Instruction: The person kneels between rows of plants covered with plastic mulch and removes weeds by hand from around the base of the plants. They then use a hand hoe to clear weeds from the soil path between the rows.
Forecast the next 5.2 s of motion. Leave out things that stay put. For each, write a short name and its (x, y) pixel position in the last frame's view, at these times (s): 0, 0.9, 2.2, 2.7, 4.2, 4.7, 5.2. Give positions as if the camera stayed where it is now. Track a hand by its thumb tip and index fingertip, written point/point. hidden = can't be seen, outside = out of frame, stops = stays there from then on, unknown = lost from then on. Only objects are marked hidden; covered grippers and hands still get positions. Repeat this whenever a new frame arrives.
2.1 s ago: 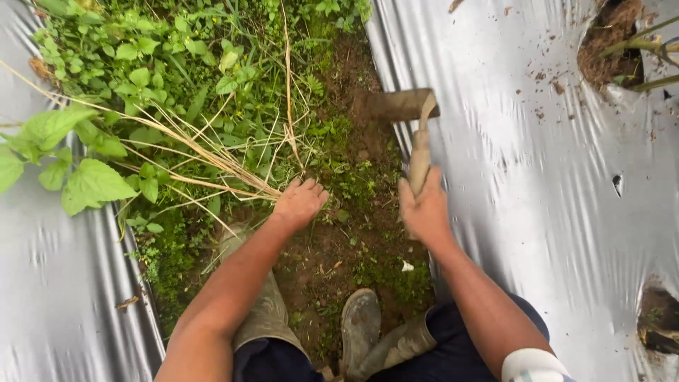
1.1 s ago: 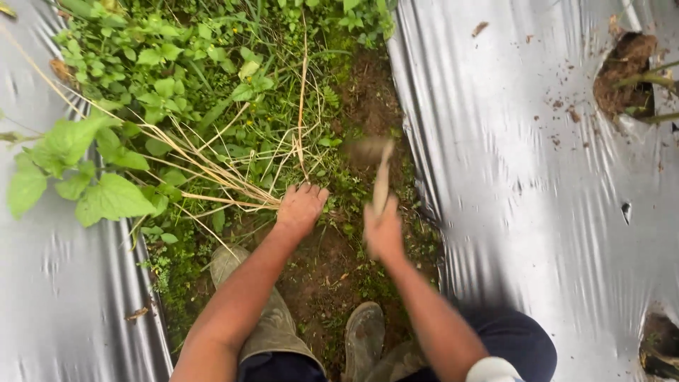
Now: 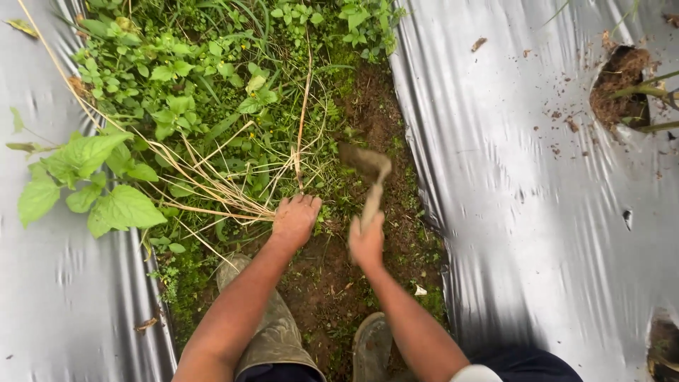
hand hoe with wooden handle: (378, 184) (400, 223) (391, 230) (384, 217) (391, 193) (400, 186) (401, 188)
bundle of dry stalks and weeds: (236, 198) (240, 199) (252, 194) (237, 203) (230, 203) (238, 195) (238, 195)
left hand: (309, 217)/(313, 212) (310, 220)/(315, 212) (318, 228)/(326, 224) (306, 231)/(315, 219) (301, 221)/(310, 206) (306, 212)/(322, 168) (308, 208)/(318, 184)
right hand: (358, 210)/(367, 202) (375, 259)/(385, 257) (369, 269)/(380, 269) (358, 248)/(364, 244) (359, 220)/(369, 220) (365, 212)/(375, 214) (366, 216)/(373, 214)

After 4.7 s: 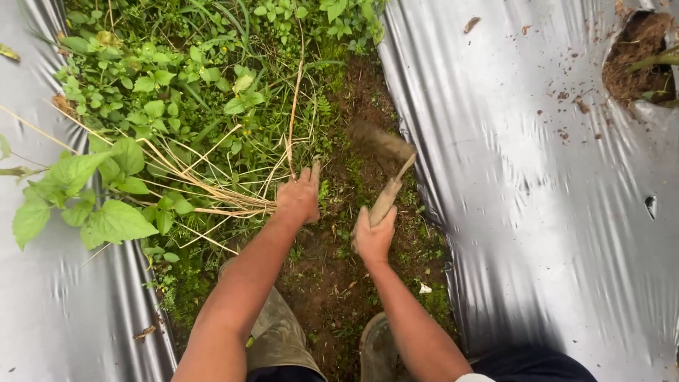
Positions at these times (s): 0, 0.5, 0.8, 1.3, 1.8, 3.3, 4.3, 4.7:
hand hoe with wooden handle: (397, 178) (397, 181) (380, 197) (391, 203) (363, 182) (356, 205) (351, 209) (358, 226)
bundle of dry stalks and weeds: (233, 196) (235, 196) (236, 204) (233, 209) (218, 208) (201, 214) (195, 210) (186, 209)
left hand: (303, 210)/(318, 164) (306, 205)/(315, 181) (308, 203)/(314, 184) (306, 211)/(316, 198) (294, 222)/(308, 211) (285, 223)/(283, 221) (275, 223)/(277, 221) (267, 222)/(268, 219)
right hand: (362, 208)/(373, 208) (362, 211)/(370, 209) (360, 225)/(367, 223) (364, 232)/(372, 232) (339, 214)/(345, 215) (321, 224)/(329, 220) (321, 242)/(326, 239) (323, 250)/(332, 247)

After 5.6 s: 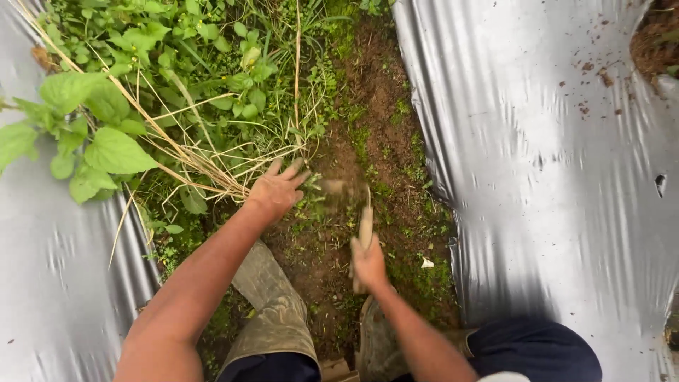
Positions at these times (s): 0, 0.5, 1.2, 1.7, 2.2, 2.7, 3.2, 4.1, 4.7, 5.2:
hand hoe with wooden handle: (368, 208) (362, 191) (380, 187) (361, 208) (391, 202) (360, 267) (379, 162) (356, 109) (351, 108) (367, 163)
bundle of dry stalks and weeds: (212, 174) (181, 163) (172, 167) (171, 171) (174, 174) (171, 173) (173, 179) (172, 184) (173, 187) (173, 204)
left hand: (273, 202)/(293, 198) (250, 193)/(269, 187) (254, 188)/(260, 180) (251, 189)/(260, 178) (247, 189)/(264, 177) (241, 190)/(264, 178) (255, 193)/(263, 181) (253, 195)/(260, 185) (250, 199)/(259, 190) (246, 221)/(258, 209)
right hand: (354, 236)/(359, 238) (343, 223)/(347, 223) (350, 219)/(354, 219) (343, 239)/(348, 241) (365, 235)/(379, 229) (348, 310)/(359, 294) (346, 193)/(357, 194) (326, 142)/(340, 142) (320, 141)/(331, 142) (330, 187)/(338, 185)

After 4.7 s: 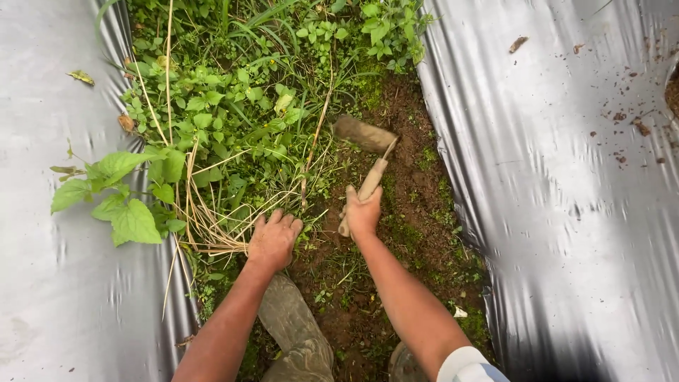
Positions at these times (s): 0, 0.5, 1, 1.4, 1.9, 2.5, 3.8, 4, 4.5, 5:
hand hoe with wooden handle: (382, 160) (398, 212) (353, 227) (360, 241) (358, 241) (360, 241) (362, 242) (377, 236) (373, 212) (322, 212)
bundle of dry stalks and weeds: (217, 231) (216, 247) (223, 215) (304, 200) (277, 216) (274, 222) (226, 307) (230, 307) (223, 309) (220, 312)
left hand: (285, 244)/(294, 235) (280, 264)/(291, 253) (246, 239)/(294, 213) (322, 211)/(354, 204) (278, 264)/(323, 224) (292, 240)/(303, 233) (281, 289)/(283, 272) (283, 301)/(283, 272) (281, 293)/(283, 282) (279, 290)/(281, 281)
right hand: (352, 190)/(362, 191) (362, 235)/(369, 233) (328, 262)/(337, 258) (337, 278)/(343, 275) (337, 283)/(340, 278) (340, 280)/(343, 282) (342, 282)/(349, 283) (355, 270)/(359, 271) (340, 246)/(347, 248) (319, 255)/(328, 253)

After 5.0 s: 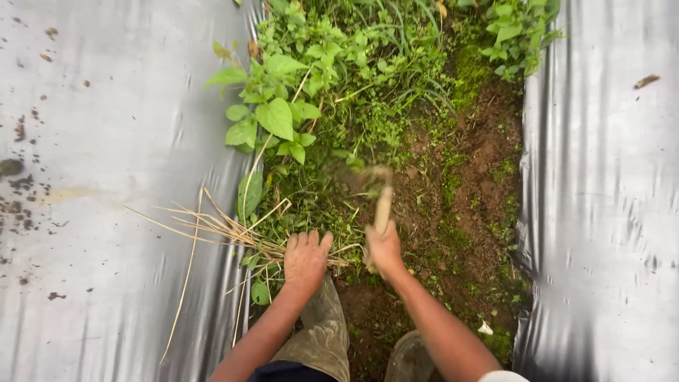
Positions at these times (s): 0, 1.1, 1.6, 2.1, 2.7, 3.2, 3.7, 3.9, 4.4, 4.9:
hand hoe with wooden handle: (386, 189) (391, 154) (369, 151) (365, 153) (357, 165) (357, 177) (381, 167) (365, 174) (393, 173) (401, 180)
bundle of dry stalks and weeds: (265, 247) (265, 250) (265, 248) (265, 251) (265, 250) (265, 252) (266, 254) (267, 253) (268, 244) (292, 319)
broad-leafed green weed: (267, 98) (267, 98) (267, 98) (267, 98) (267, 98) (267, 98) (267, 98) (267, 98) (267, 98) (306, 80)
left hand: (322, 248)/(326, 239) (319, 250)/(326, 237) (318, 253)/(326, 236) (318, 253)/(326, 238) (319, 251)/(325, 240) (319, 252)/(325, 239) (319, 252)/(325, 240) (318, 254)/(326, 239) (315, 261)/(328, 237) (329, 149)/(297, 119)
right hand: (371, 227)/(378, 229) (360, 186)/(366, 187) (350, 195)/(357, 192) (345, 193)/(347, 193) (341, 210)/(345, 208) (347, 216)/(351, 213) (351, 202)/(358, 203) (352, 216)/(356, 213) (375, 219)/(378, 218) (383, 221)/(386, 221)

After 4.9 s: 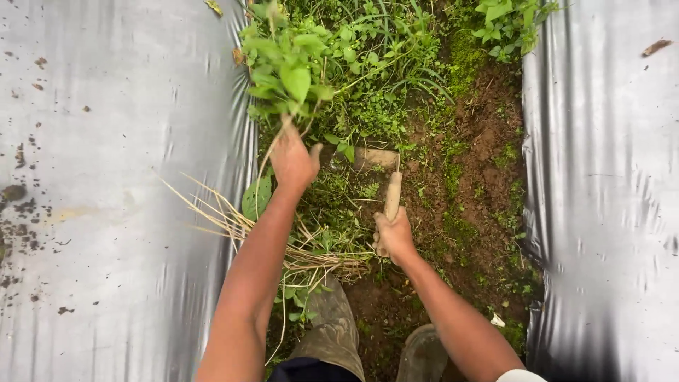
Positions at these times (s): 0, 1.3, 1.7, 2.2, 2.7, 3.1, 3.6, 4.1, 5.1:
hand hoe with wooden handle: (396, 173) (433, 193) (436, 192) (436, 193) (437, 191) (437, 193) (438, 191) (395, 154) (407, 168)
bundle of dry stalks and weeds: (292, 257) (292, 257) (292, 257) (292, 257) (305, 318) (281, 263) (278, 282) (282, 288) (277, 311)
broad-leafed green weed: (286, 80) (377, 196) (377, 196) (377, 196) (388, 231) (392, 214) (389, 230) (386, 262) (395, 282)
left hand: (320, 147)/(285, 120) (259, 217)/(266, 208) (289, 179)/(283, 181) (317, 186)/(320, 186) (354, 323)/(349, 253) (332, 268)/(354, 211) (328, 266)/(343, 250) (335, 283)/(345, 273) (318, 304)/(348, 269)
right hand: (379, 215)/(383, 215) (406, 226)/(409, 226) (406, 225)/(410, 226) (410, 226)/(413, 227) (410, 230)/(415, 223) (411, 227)/(414, 226) (417, 225)/(420, 226) (384, 202)/(390, 199) (393, 215)/(394, 211)

